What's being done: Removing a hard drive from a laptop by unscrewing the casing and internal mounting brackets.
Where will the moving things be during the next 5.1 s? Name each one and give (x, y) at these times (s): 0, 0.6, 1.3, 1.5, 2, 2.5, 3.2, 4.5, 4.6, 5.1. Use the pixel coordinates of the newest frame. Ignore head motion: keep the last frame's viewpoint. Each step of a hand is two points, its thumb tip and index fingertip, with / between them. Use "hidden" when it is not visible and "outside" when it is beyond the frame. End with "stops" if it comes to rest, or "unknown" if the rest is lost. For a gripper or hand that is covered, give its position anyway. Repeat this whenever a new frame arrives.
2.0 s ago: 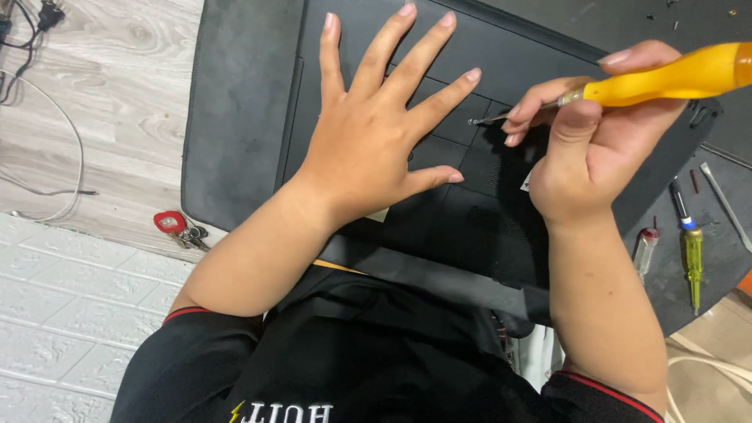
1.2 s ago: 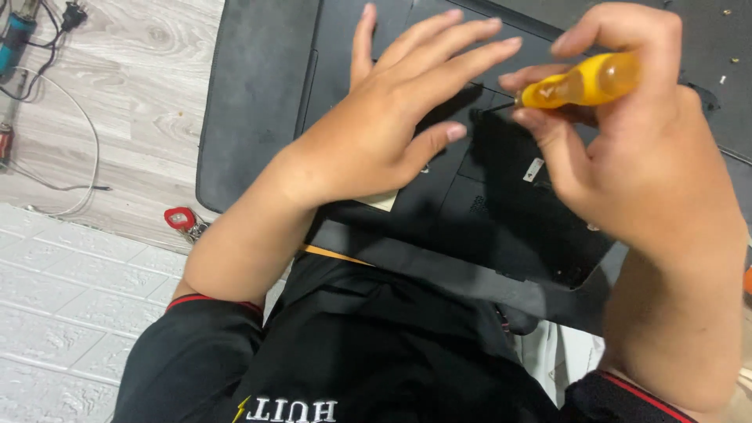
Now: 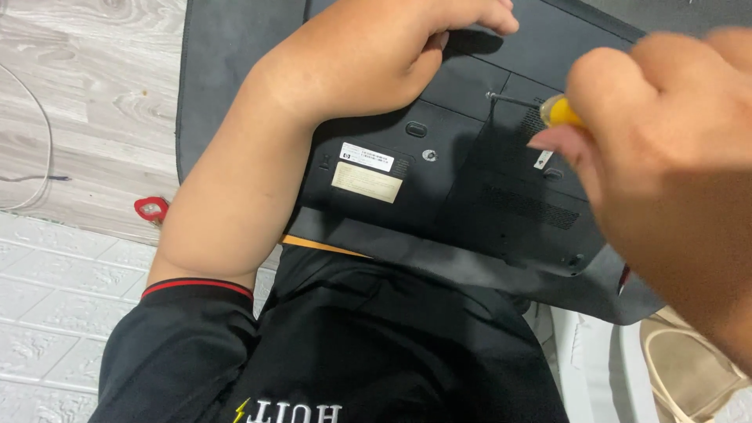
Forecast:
yellow-handled screwdriver: (559, 110) (597, 120) (575, 109) (589, 103) (630, 83) (502, 41) (622, 39) (664, 85) (663, 86) (694, 46)
left hand: (419, 41)/(510, 28) (415, 42)/(504, 26) (544, 126)/(551, 136) (536, 120)/(506, 97) (601, 109)/(621, 110) (605, 80)/(536, 45) (712, 13)/(600, 85) (459, 101)/outside (459, 100)/outside (461, 100)/outside
right hand: (531, 129)/(636, 131) (540, 122)/(652, 84) (514, 110)/(570, 125) (485, 125)/(517, 142) (654, 197)/(654, 12) (618, 112)/(621, 7) (594, 102)/(571, 31) (636, 61)/(658, 65) (641, 58)/(664, 56) (628, 23)/(683, 23)

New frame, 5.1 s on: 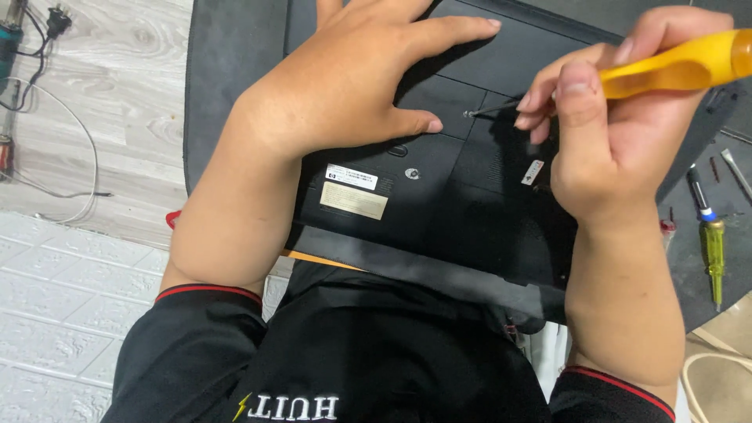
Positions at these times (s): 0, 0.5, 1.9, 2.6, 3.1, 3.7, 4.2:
yellow-handled screwdriver: (640, 79) (589, 103) hidden (516, 121) (502, 120) hidden hidden
left hand: (435, 127)/(489, 24) (432, 136)/(490, 31) (436, 120)/(480, 51) (473, 157)/(508, 135) (495, 140)/(518, 114) (464, 147)/(499, 152) (483, 127)/(526, 138)
right hand: (572, 58)/(628, 55) (501, 101)/(643, 59) (471, 159)/(489, 185) (495, 114)/(505, 95) (421, 175)/(527, 4) (507, 154)/(477, 196) (490, 109)/(505, 134)

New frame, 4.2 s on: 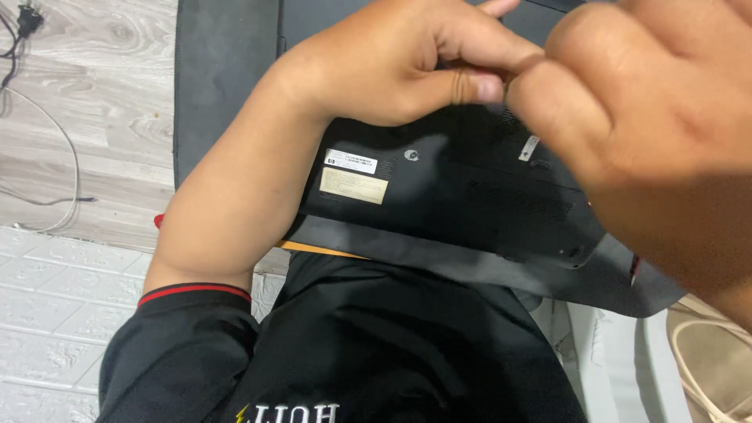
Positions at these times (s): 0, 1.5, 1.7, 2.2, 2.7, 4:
left hand: (509, 89)/(548, 101) (510, 133)/(496, 114) (535, 127)/(540, 59) (514, 126)/(494, 109) (507, 110)/(524, 133) (503, 88)/(554, 97)
right hand: (511, 72)/(526, 98) (514, 168)/(506, 179) (498, 81)/(572, 52) (531, 122)/(524, 173) (511, 120)/(524, 92) (509, 92)/(528, 115)

